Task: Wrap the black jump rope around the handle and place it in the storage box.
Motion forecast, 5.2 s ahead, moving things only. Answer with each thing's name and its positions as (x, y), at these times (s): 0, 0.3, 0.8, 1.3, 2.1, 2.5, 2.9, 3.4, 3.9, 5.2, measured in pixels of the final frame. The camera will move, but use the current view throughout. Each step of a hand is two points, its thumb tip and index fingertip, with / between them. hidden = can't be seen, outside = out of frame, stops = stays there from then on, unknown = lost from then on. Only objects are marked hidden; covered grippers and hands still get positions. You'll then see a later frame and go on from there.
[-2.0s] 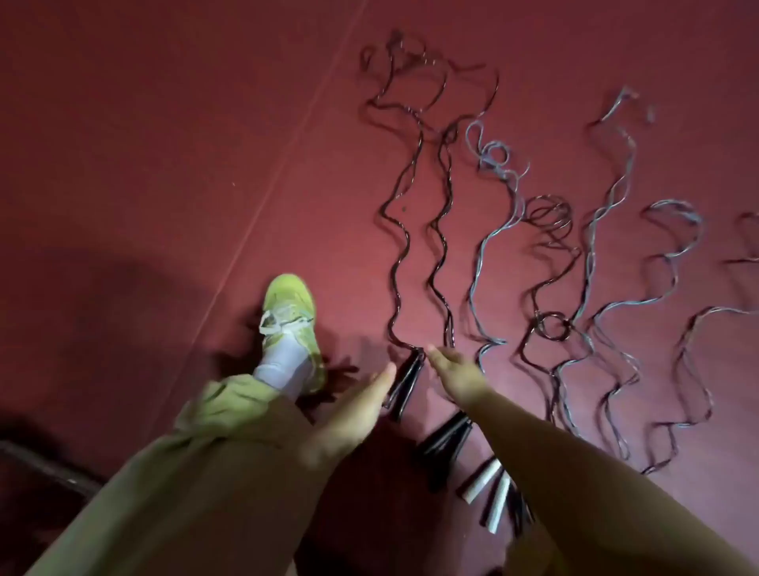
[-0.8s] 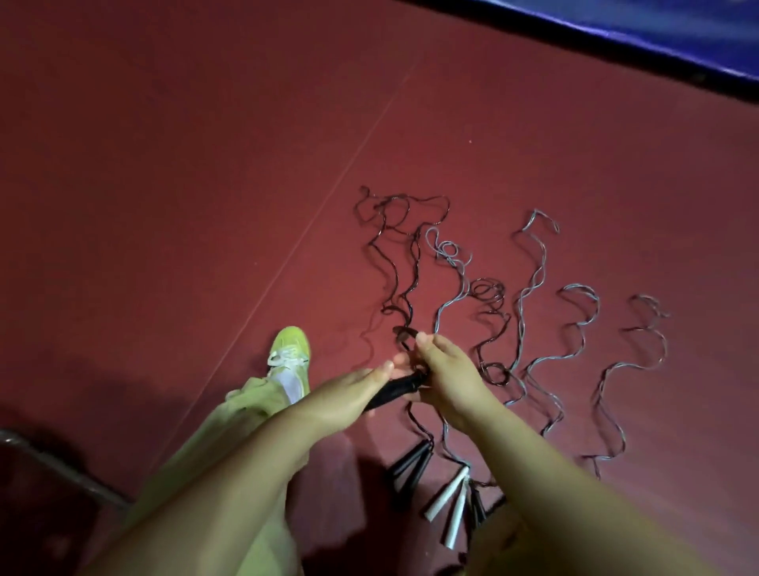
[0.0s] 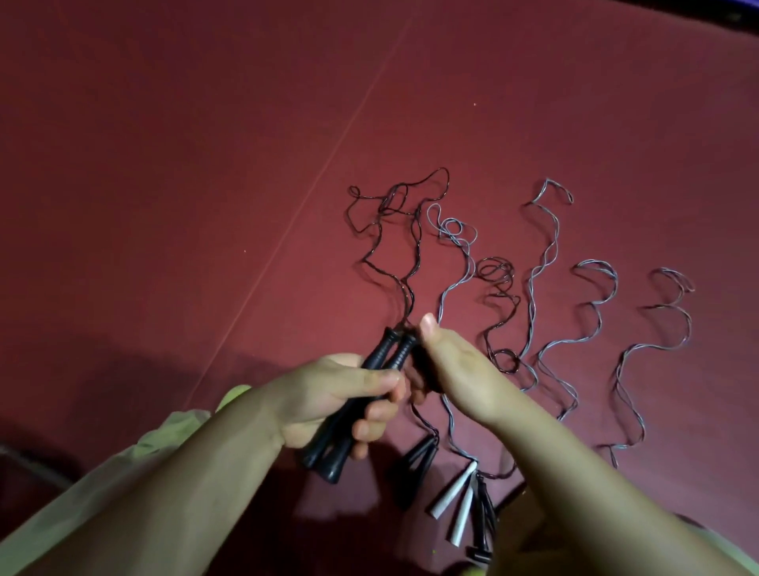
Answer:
black jump rope with black handles: (358, 401) (335, 348) (351, 402) (345, 372) (347, 368) (341, 354) (382, 407) (364, 360) (355, 365) (366, 361)
left hand: (409, 386)/(398, 393) (382, 330)/(397, 321) (395, 434)/(410, 418) (377, 355)/(392, 373) (382, 331)/(388, 347) (372, 343)/(370, 346) (415, 414)/(406, 423) (388, 343)/(401, 359) (393, 357)/(391, 370) (377, 381)/(368, 390)
right hand: (423, 308)/(406, 373) (413, 331)/(385, 371) (393, 368)/(399, 369) (401, 337)/(379, 326) (382, 331)/(432, 362) (412, 371)/(398, 362) (389, 380)/(404, 366) (416, 300)/(388, 346) (387, 340)/(402, 373) (392, 390)/(392, 386)

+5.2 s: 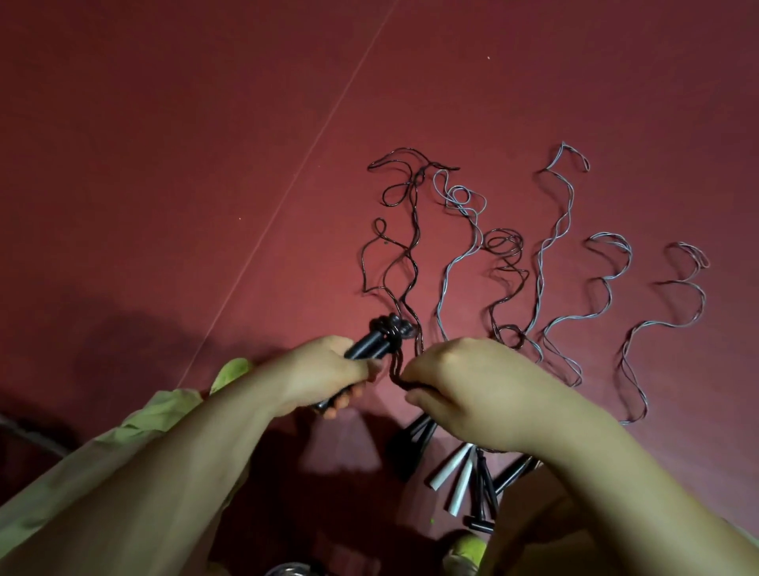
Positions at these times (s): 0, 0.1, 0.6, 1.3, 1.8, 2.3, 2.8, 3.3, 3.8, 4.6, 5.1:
black jump rope with black handles: (370, 348) (382, 377) (389, 351) (379, 319) (392, 336) (390, 324) (385, 307) (397, 332) (389, 334) (391, 330) (404, 342)
left hand: (380, 363)/(371, 374) (392, 401)/(381, 408) (402, 383)/(399, 393) (367, 293)/(371, 348) (407, 367)/(382, 358) (379, 302)/(401, 368) (372, 314)/(348, 341) (401, 349)/(376, 348) (376, 313)/(395, 375) (376, 332)/(360, 356) (386, 320)/(425, 403)
right hand: (399, 378)/(398, 373) (403, 388)/(394, 389) (418, 309)/(404, 338) (399, 310)/(399, 353) (417, 309)/(418, 354) (418, 296)/(413, 341) (406, 294)/(389, 353) (415, 307)/(422, 359) (411, 314)/(398, 343) (400, 308)/(385, 360) (421, 332)/(394, 349)

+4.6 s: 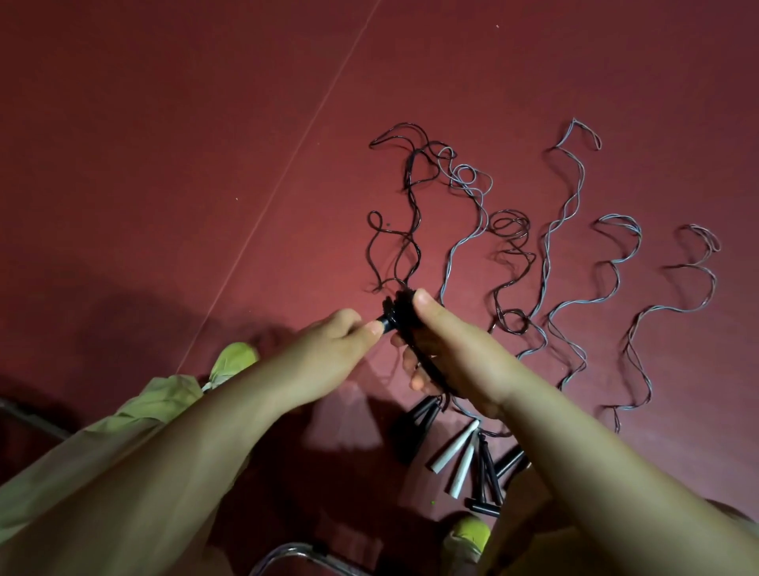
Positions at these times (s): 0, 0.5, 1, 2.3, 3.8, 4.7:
black jump rope with black handles: (394, 316) (408, 329) (394, 328) (400, 319) (399, 326) (406, 324)
left hand: (378, 318)/(362, 342) (389, 306)/(430, 393) (381, 303)/(392, 374) (406, 325)/(383, 345) (399, 333)/(367, 343) (385, 304)/(398, 372)
right hand: (405, 292)/(388, 347) (428, 319)/(398, 335) (416, 317)/(400, 342) (413, 303)/(416, 336) (407, 298)/(400, 356) (408, 290)/(425, 339)

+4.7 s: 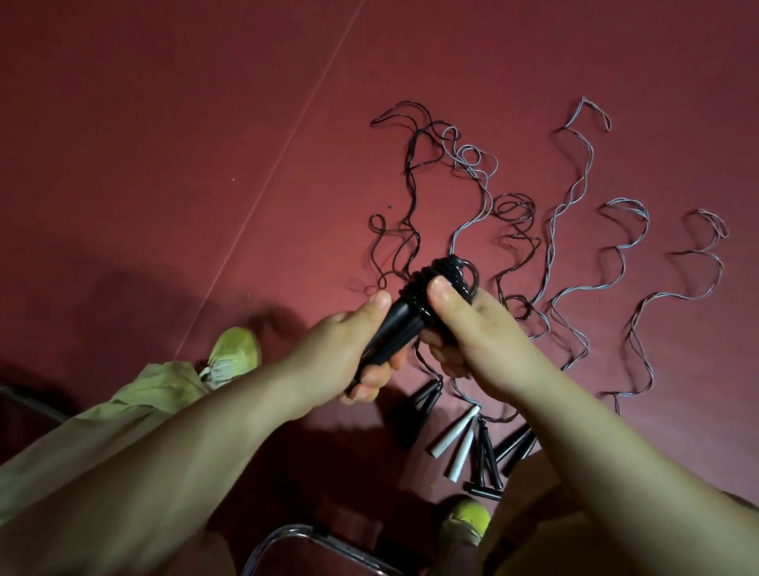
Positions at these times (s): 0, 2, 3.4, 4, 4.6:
black jump rope with black handles: (412, 309) (398, 294) (414, 299) (415, 310) (429, 306)
left hand: (389, 288)/(403, 359) (376, 279)/(391, 340) (383, 286)/(408, 356) (396, 317)/(365, 339) (395, 299)/(444, 388)
right hand: (414, 273)/(431, 325) (424, 280)/(428, 340) (438, 266)/(447, 331) (416, 286)/(399, 349) (441, 291)/(404, 341)

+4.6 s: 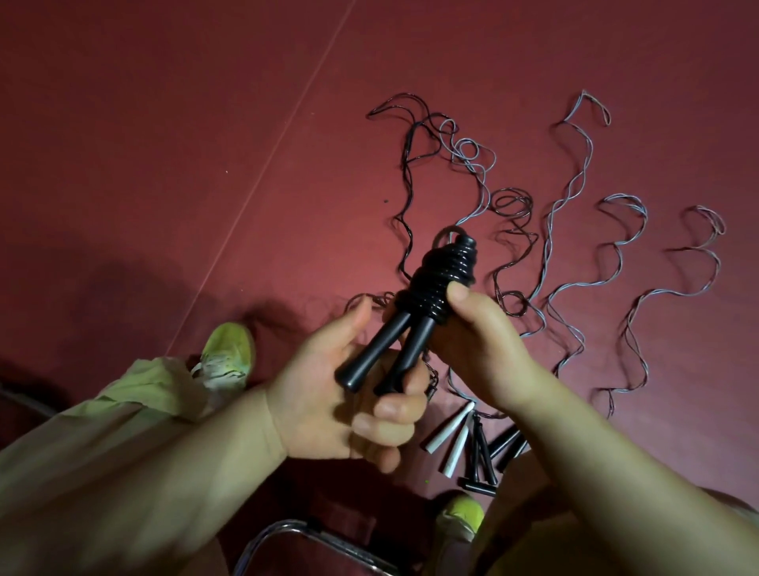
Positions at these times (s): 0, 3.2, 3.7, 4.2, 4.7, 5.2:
black jump rope with black handles: (421, 304) (403, 317) (407, 310) (412, 294) (450, 343) (469, 437)
left hand: (386, 296)/(435, 390) (410, 347)/(381, 343) unknown
right hand: (433, 289)/(396, 340) (397, 291)/(414, 351) (405, 290)/(388, 337) (423, 274)/(441, 352) (442, 325)/(423, 400) (486, 430)/(538, 538)

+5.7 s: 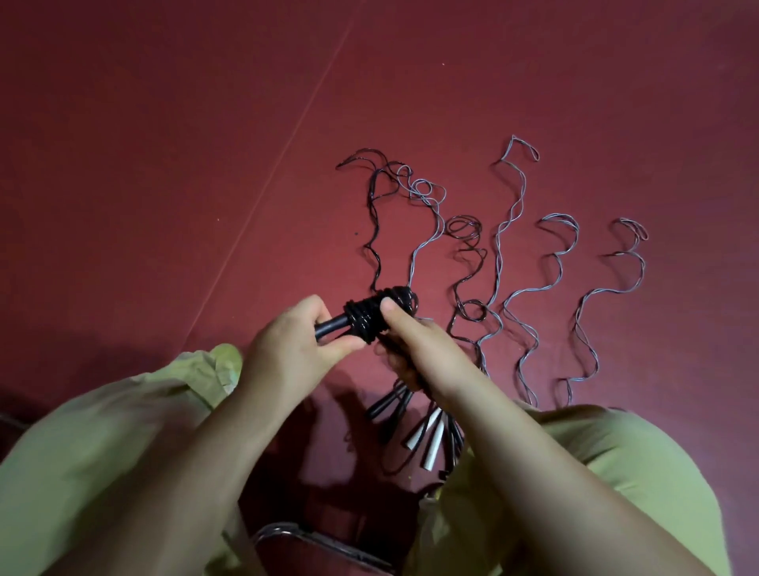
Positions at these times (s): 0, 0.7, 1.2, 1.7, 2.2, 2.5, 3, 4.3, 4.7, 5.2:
black jump rope with black handles: (365, 317) (355, 335) (363, 327) (353, 335) (355, 330) (365, 336) (362, 335) (350, 325) (360, 325) (357, 325)
left hand: (363, 335)/(319, 332) (338, 316)/(370, 377) (352, 320)/(358, 361) (365, 363)/(326, 353) (330, 299)/(358, 370) (350, 315)/(365, 372) (362, 338)/(338, 365) (325, 287)/(348, 366) (348, 308)/(349, 360) (362, 342)/(334, 355)
right hand: (376, 300)/(372, 350) (371, 319)/(368, 343) (371, 303)/(373, 356) (361, 313)/(372, 366) (367, 304)/(375, 347) (377, 307)/(373, 362) (369, 310)/(377, 370) (376, 295)/(377, 344) (368, 305)/(375, 367) (361, 308)/(381, 356)

